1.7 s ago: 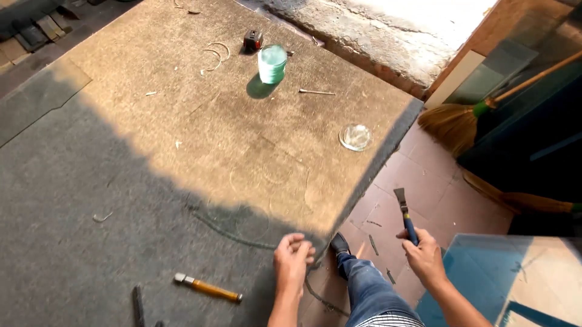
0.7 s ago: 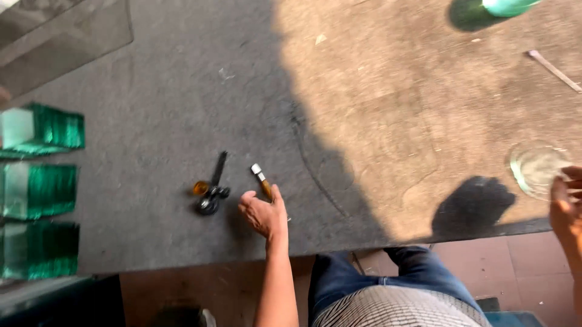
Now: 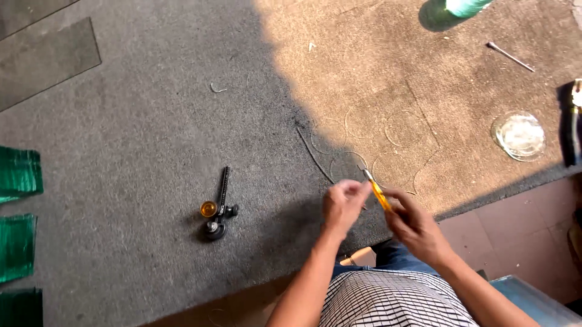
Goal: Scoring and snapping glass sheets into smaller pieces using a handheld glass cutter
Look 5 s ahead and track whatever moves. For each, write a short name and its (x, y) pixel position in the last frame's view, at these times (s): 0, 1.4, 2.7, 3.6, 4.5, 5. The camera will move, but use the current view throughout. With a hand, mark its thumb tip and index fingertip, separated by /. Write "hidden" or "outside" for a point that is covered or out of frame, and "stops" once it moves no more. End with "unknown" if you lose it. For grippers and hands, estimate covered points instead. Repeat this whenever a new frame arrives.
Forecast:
orange-handled glass cutter: (379, 194) (477, 145) (386, 221) (379, 222) (353, 194) (317, 176)
clear glass sheet scored with circles: (368, 145) (325, 176) (336, 181) (331, 180) (324, 174) (321, 170)
left hand: (365, 184)/(361, 188) (319, 235)/(326, 235) (312, 233)/(301, 234) (313, 234)/(300, 235) (319, 229)/(301, 237) (309, 224)/(298, 235)
right hand: (388, 215)/(382, 195) (473, 133)/(463, 143) (359, 237)/(359, 233) (354, 231)/(359, 232) (327, 230)/(330, 229) (304, 220)/(307, 217)

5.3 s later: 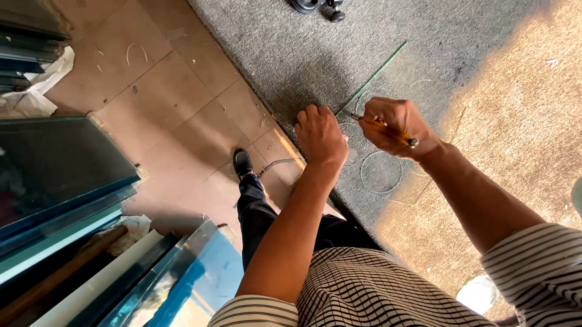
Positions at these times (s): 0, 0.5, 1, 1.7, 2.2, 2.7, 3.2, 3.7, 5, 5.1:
orange-handled glass cutter: (383, 128) (444, 163) (448, 204) (349, 305) (310, 205) (311, 198) (316, 226) (328, 247) (321, 267) (319, 280)
clear glass sheet scored with circles: (402, 125) (404, 129) (374, 157) (369, 157) (374, 171) stops
left hand: (337, 127)/(326, 119) (347, 146)/(327, 129) (312, 182)/(309, 183) (312, 191)/(311, 186) (307, 198)/(303, 201) (308, 199)/(306, 202) (311, 201)/(307, 198) (307, 198)/(303, 197) (286, 196)/(283, 195) (281, 203)/(281, 200)
right hand: (361, 124)/(372, 129) (419, 157)/(407, 154) (423, 208)/(420, 211) (347, 298)/(330, 289) (319, 220)/(316, 207) (318, 216)/(315, 202) (325, 243)/(322, 230) (337, 266)/(334, 253) (329, 280)/(325, 269) (325, 285)/(322, 279)

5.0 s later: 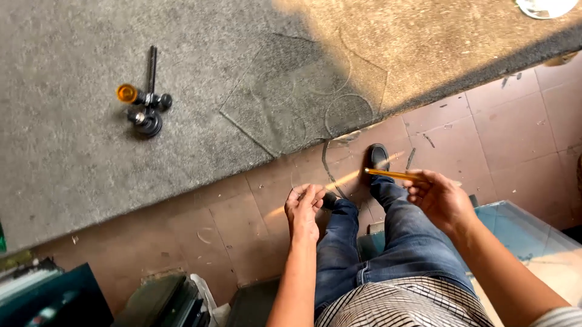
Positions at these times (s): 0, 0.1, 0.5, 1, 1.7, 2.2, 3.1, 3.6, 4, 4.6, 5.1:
orange-handled glass cutter: (405, 176) (415, 185) (445, 208) (534, 124) outside (466, 17) (320, 92) (320, 112) (324, 115) (337, 99) (270, 141)
clear glass sheet scored with circles: (307, 95) (307, 95) (307, 95) (307, 95) (305, 97) (262, 111) (255, 104) (248, 113) (250, 114) (263, 125) (263, 129)
left hand: (313, 185)/(313, 186) (314, 195)/(312, 193) (322, 196)/(327, 195) (474, 140)/(477, 147) (352, 132)/(353, 135) (283, 164)/(284, 164) (294, 150)/(298, 151) (289, 155)/(292, 161) (288, 156)/(292, 162) (298, 162)/(302, 165) (297, 167)/(302, 166)
right hand: (423, 173)/(410, 172) (424, 181)/(417, 181) (459, 181)/(445, 201) (498, 126)/(498, 133) outside (437, 42)/(424, 48) (304, 116)/(306, 111) (308, 129)/(306, 125) (313, 130)/(318, 124) (320, 127)/(323, 117) (268, 159)/(271, 154)

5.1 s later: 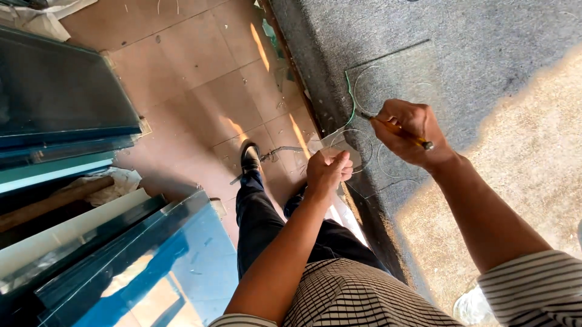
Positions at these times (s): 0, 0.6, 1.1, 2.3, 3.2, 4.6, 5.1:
orange-handled glass cutter: (396, 129) (423, 153) (408, 153) (452, 292) (441, 291) outside (421, 283)
clear glass disc: hidden hidden hidden (354, 176) (410, 217) (406, 237) (382, 233)
curved clear glass offcut: hidden hidden hidden (379, 196) (444, 250) stops
left hand: (345, 148)/(346, 153) (347, 147)/(347, 147) (345, 151)/(347, 154) (351, 180)/(346, 175) (405, 210)/(419, 189) (399, 243)/(395, 235) (373, 235)/(369, 232)
right hand: (372, 125)/(379, 128) (407, 143)/(399, 139) (410, 150)/(401, 114) (486, 277)/(437, 269) (446, 279)/(447, 283) outside (412, 289)/(427, 281)

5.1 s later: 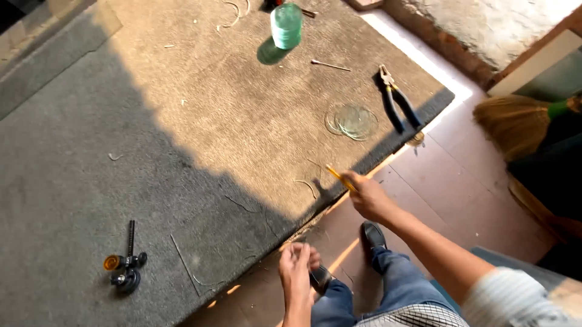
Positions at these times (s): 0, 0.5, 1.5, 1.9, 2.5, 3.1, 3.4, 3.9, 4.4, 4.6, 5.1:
orange-handled glass cutter: (346, 182) (299, 136) stops
blue-handled pliers: (395, 95) (395, 95) (395, 95) (395, 95) (396, 91) (363, 223) (350, 222) (349, 223) (361, 223) (375, 221) (450, 169)
clear glass disc: (305, 238) (308, 272) (301, 249) (300, 252) (291, 222) (309, 200) (310, 199) (310, 201) (308, 198) (306, 196) (357, 121)
left hand: (306, 248)/(305, 251) (317, 280)/(315, 280) (297, 256)/(296, 257) (295, 260)/(295, 262) (298, 229)/(298, 228) (307, 201)/(289, 197) (308, 200)/(291, 197) (305, 201)/(289, 196) (306, 202)/(289, 194) (312, 200)/(292, 194) (345, 125)/(335, 119)
right hand: (349, 194)/(341, 180) (313, 200)/(303, 177) (325, 197)/(319, 181) (315, 185)/(312, 172) (395, 118)/(408, 105) (388, 242)/(381, 239) (372, 244)/(367, 239) (366, 240)/(366, 238) (384, 247)/(378, 238) (394, 244)/(388, 231) (450, 189)/(447, 183)

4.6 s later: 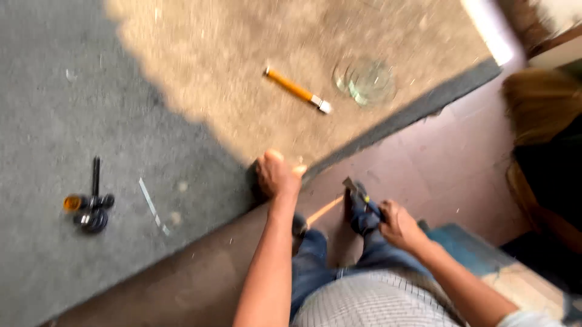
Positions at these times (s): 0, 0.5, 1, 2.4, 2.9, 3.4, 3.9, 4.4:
orange-handled glass cutter: (297, 90) (297, 90) (297, 90) hidden hidden (223, 162) (199, 198) (194, 208)
blue-handled pliers: (366, 200) (466, 163) hidden hidden hidden hidden hidden hidden
clear glass sheet scored with circles: (195, 186) (195, 186) (195, 186) (250, 187) (205, 203) (195, 200) stops
clear glass disc: (296, 166) (374, 85) (375, 88) hidden hidden hidden hidden hidden
left hand: (302, 171)/(281, 161) (358, 88)/(347, 78) (251, 236)/(247, 238) (253, 223)/(256, 223) (220, 233)/(226, 230) (209, 232)/(216, 231) (213, 225)/(218, 225) (210, 226)/(215, 226)
right hand: (379, 227)/(377, 212) (457, 186)/(456, 178) (391, 77)/(390, 70) unknown

